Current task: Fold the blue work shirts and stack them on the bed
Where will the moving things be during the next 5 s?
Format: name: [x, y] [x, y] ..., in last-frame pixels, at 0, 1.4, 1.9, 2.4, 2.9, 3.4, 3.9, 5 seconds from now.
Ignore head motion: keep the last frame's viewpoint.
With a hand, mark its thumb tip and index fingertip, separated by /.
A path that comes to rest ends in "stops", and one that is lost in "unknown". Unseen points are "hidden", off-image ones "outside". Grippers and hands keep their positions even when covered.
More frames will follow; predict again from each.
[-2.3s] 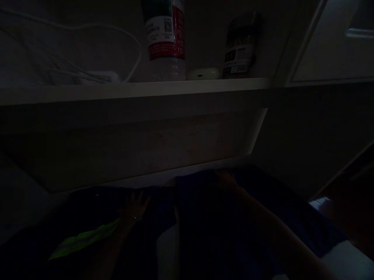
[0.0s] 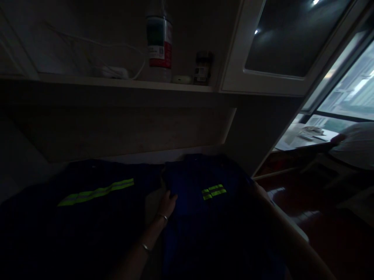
navy work shirt with wide reflective stripe: [216, 222] [20, 259] [74, 240] [71, 263] [68, 268] [79, 243] [88, 223] [88, 223]
navy work shirt with round chest logo: hidden [204, 184] [204, 184] [204, 184] [204, 184] [204, 184] [204, 184] [212, 187]
left hand: [178, 193]/[178, 193] outside [29, 200]/[33, 195] [4, 232]/[6, 232] outside unknown
right hand: [244, 185]/[244, 182] [126, 162]/[127, 162] [115, 212]/[117, 201] [166, 180]/[171, 174] outside outside outside [192, 166]/[192, 158]

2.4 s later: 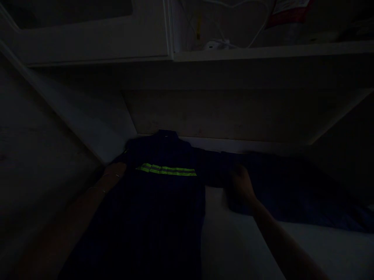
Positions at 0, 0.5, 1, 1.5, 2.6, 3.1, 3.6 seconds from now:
navy work shirt with wide reflective stripe: [155, 206] [154, 209] [159, 196] [163, 184] stops
navy work shirt with round chest logo: [289, 191] [289, 191] [289, 191] [289, 191] [285, 195] [289, 191] [310, 206]
left hand: [124, 172]/[124, 172] [107, 224]/[107, 216] unknown
right hand: [231, 171]/[233, 166] outside outside/[173, 271] [183, 278]/[173, 260] [257, 163]/[256, 153] [273, 167]/[268, 167] [303, 216]/[292, 209]

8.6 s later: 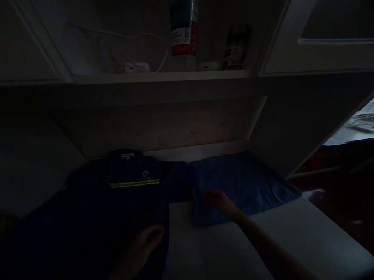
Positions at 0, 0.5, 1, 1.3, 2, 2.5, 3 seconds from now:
lighter blue work shirt with thin stripe: [240, 187] [242, 187] [237, 195] [233, 214] [241, 233] [242, 237] [253, 237]
left hand: [161, 232]/[163, 230] [204, 190]/[204, 189] [195, 206]/[196, 204] [192, 217]/[193, 223] [198, 264]/[201, 267] [192, 209]/[197, 201] [170, 195]/[171, 198]
right hand: [205, 196]/[201, 197] [212, 163]/[211, 158] [231, 162]/[230, 162] [240, 174]/[240, 174] [303, 217]/[296, 221] [263, 189]/[258, 186] unknown

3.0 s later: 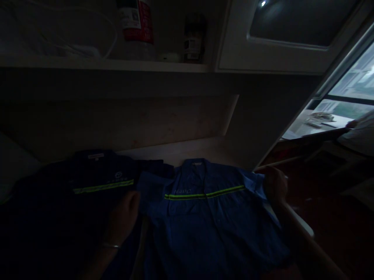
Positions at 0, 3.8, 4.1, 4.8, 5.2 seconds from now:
lighter blue work shirt with thin stripe: [210, 229] [77, 242] [80, 238] [83, 232] [80, 249]
left hand: [138, 197]/[141, 199] [42, 199]/[42, 196] [67, 187]/[56, 187] [69, 166]/[73, 158] outside

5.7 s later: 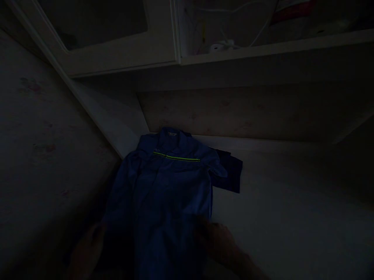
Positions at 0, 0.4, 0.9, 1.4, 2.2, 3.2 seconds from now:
lighter blue work shirt with thin stripe: [167, 198] [157, 199] [160, 183] stops
right hand: [198, 231]/[195, 219] [201, 235]/[194, 222] [245, 189]/[240, 192] [264, 192]/[262, 195] stops

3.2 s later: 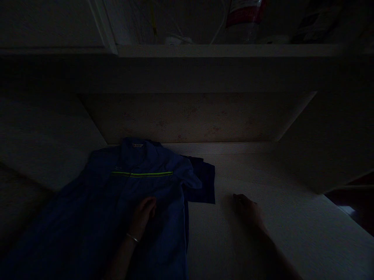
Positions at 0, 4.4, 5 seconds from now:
lighter blue work shirt with thin stripe: [120, 216] [202, 212] [205, 218]
left hand: [155, 200]/[156, 200] [160, 176]/[156, 168] [161, 177]/[157, 169]
right hand: [235, 197]/[234, 199] [271, 165]/[273, 161] [258, 181]/[259, 175]

